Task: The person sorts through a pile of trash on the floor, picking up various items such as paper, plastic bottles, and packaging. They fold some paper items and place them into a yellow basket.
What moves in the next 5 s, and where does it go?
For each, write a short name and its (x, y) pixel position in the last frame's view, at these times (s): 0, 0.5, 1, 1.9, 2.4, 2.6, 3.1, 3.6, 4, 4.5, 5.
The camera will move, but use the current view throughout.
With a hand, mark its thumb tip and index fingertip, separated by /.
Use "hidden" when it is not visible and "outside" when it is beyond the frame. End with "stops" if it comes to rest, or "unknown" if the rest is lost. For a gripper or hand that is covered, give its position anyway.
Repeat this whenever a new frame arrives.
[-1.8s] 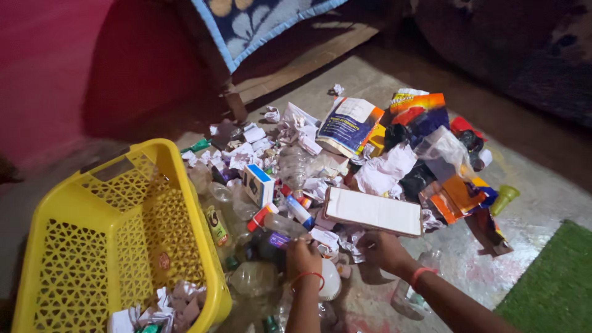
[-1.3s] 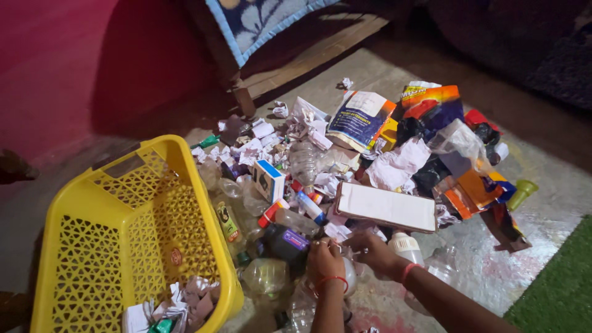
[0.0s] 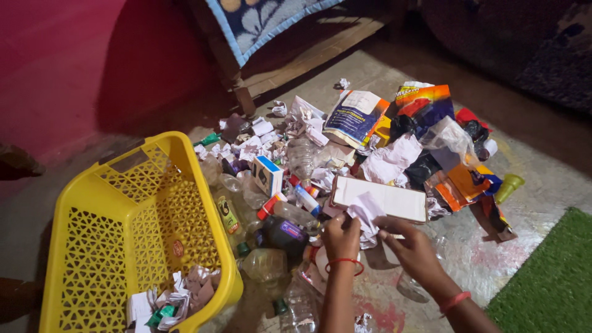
creased white paper sheet: (366, 216) (391, 210) (376, 217) (382, 222) (388, 219) (388, 221) (391, 212) (392, 214) (390, 216) (372, 212) (381, 213)
left hand: (356, 218)/(353, 220) (379, 210)/(380, 214) (336, 209)/(340, 210) (353, 215)/(339, 207) (352, 216)/(356, 211) (366, 227)/(364, 216) (382, 230)/(377, 218) (376, 227)/(368, 215) (368, 221)/(359, 219) (345, 213)/(349, 212) (350, 217)/(351, 212)
right hand: (382, 233)/(375, 222) (392, 220)/(388, 214) (407, 223)/(398, 216) (412, 226)/(408, 213) (420, 217)/(429, 203) (408, 229)/(409, 222) (403, 221)/(399, 211) (403, 225)/(400, 219) (398, 228)/(395, 216) (396, 228)/(388, 224) (412, 225)/(401, 211)

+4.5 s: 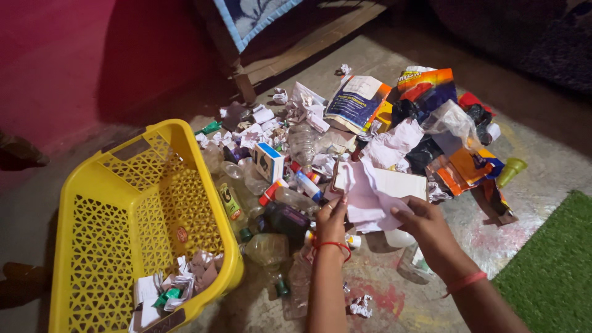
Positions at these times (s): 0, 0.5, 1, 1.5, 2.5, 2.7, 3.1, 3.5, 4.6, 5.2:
creased white paper sheet: (372, 196) (381, 198) (382, 211) (372, 210) (375, 207) (375, 209) (375, 206) (378, 207) (390, 199) (368, 184)
left hand: (345, 199)/(349, 198) (350, 202)/(351, 198) (357, 203)/(354, 201) (338, 209)/(327, 206) (354, 200)/(339, 198) (350, 200)/(340, 205) (324, 197)/(317, 205) (325, 196)/(319, 204) (383, 198)/(380, 211) (381, 203)/(356, 186)
right hand: (395, 212)/(388, 208) (412, 209)/(401, 196) (411, 219)/(404, 203) (391, 212)/(384, 210) (396, 209)/(387, 206) (399, 210)/(394, 213) (426, 203)/(423, 206) (429, 204)/(429, 203) (420, 190)/(400, 193) (380, 227)/(367, 196)

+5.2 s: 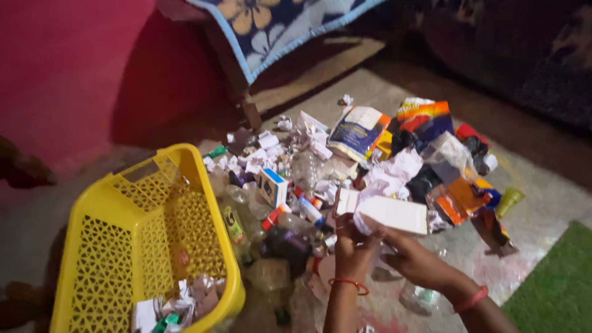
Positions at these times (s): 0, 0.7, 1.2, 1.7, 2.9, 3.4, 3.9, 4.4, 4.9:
creased white paper sheet: (370, 213) (387, 132) (399, 153) (384, 157) (388, 134) (377, 152) (372, 150) (376, 136) (390, 141)
left hand: (383, 232)/(358, 215) (392, 141)/(358, 121) (367, 151)/(360, 131) (326, 171)/(320, 163) (326, 148)/(326, 148) (326, 155)/(322, 147) (324, 150)/(318, 143) (313, 154)/(310, 138) (317, 157)/(314, 144)
right hand: (382, 256)/(368, 225) (388, 142)/(358, 133) (412, 135)/(392, 123) (444, 128)/(435, 116) (450, 114)/(438, 107) (434, 130)/(424, 122) (438, 129)/(428, 117) (452, 119)/(447, 119) (456, 118)/(452, 117)

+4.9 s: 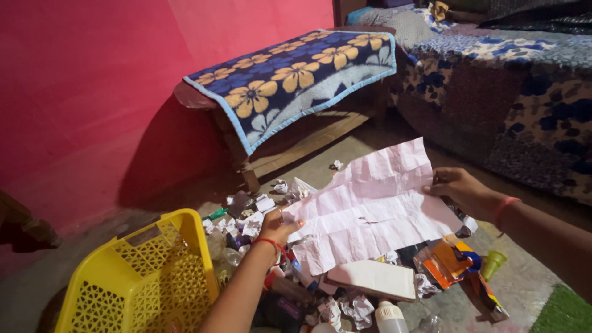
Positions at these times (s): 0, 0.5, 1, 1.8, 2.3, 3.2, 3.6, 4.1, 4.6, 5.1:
creased white paper sheet: (368, 209) (371, 221) (372, 229) (377, 226) (380, 225) (383, 228) (370, 196) (365, 193) (368, 191) (376, 199)
left hand: (304, 224)/(301, 210) (300, 228)/(299, 222) (290, 248)/(296, 244) (353, 201)/(345, 206) (360, 206)/(345, 208) (336, 255)/(331, 237) (320, 202)/(314, 195) (315, 207)/(311, 196) (310, 207)/(307, 192) (309, 209)/(311, 199)
right hand: (422, 190)/(420, 188) (430, 184)/(424, 185) (427, 186)/(417, 188) (397, 185)/(390, 185) (412, 172)/(397, 189) (429, 184)/(425, 186) (431, 173)/(426, 176) (423, 182)/(419, 173) (432, 183)/(426, 178) (441, 181)/(437, 181)

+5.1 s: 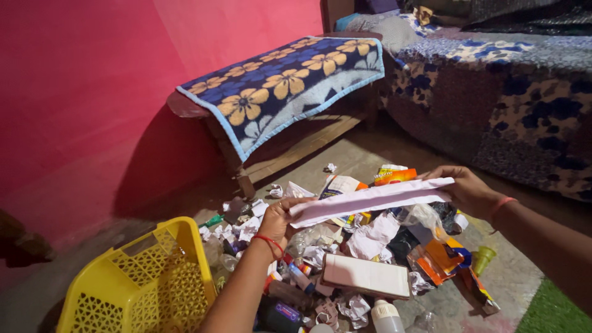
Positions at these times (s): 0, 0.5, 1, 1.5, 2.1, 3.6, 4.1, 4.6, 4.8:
creased white paper sheet: (370, 201) (369, 200) (353, 205) (347, 208) (350, 205) (376, 236) (374, 236) (369, 228) (369, 229)
left hand: (304, 212)/(306, 203) (295, 216)/(295, 216) (282, 217)/(270, 209) (356, 226)/(334, 181) (344, 201)/(338, 207) (346, 208)/(348, 207) (369, 219)/(367, 219) (359, 215)/(352, 207) (359, 212)/(351, 209)
right hand: (432, 182)/(428, 182) (434, 182)/(436, 183) (423, 182)/(415, 184) (399, 205)/(392, 199) (393, 181)/(377, 193) (376, 209)/(371, 204) (380, 197)/(372, 196) (371, 190)/(366, 198) (370, 185)/(369, 196)

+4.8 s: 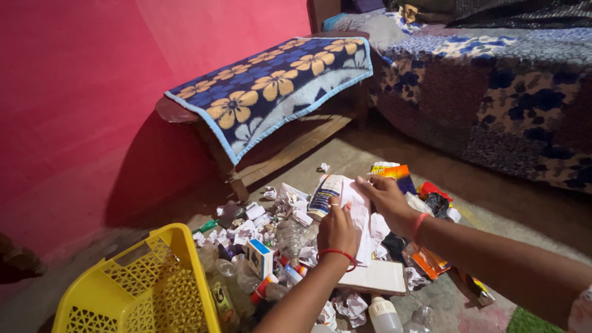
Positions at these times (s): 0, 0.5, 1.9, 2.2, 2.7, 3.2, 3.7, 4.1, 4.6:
creased white paper sheet: (358, 222) (340, 216) (340, 217) (346, 216) (355, 226) (354, 225) (355, 223) (349, 227) (348, 224)
left hand: (348, 206)/(339, 203) (329, 203)/(321, 202) (331, 211)/(326, 217) (338, 211)/(337, 210) (340, 215)/(340, 206) (351, 219)/(353, 212) (330, 206)/(346, 212) (333, 205)/(330, 216) (332, 201)/(331, 206)
right hand: (357, 179)/(357, 190) (343, 212)/(345, 219) (351, 214)/(350, 213) (355, 212)/(352, 206) (360, 212)/(356, 204) (363, 210)/(358, 205) (365, 211)/(360, 209) (354, 209)/(346, 206) (344, 204)/(341, 214)

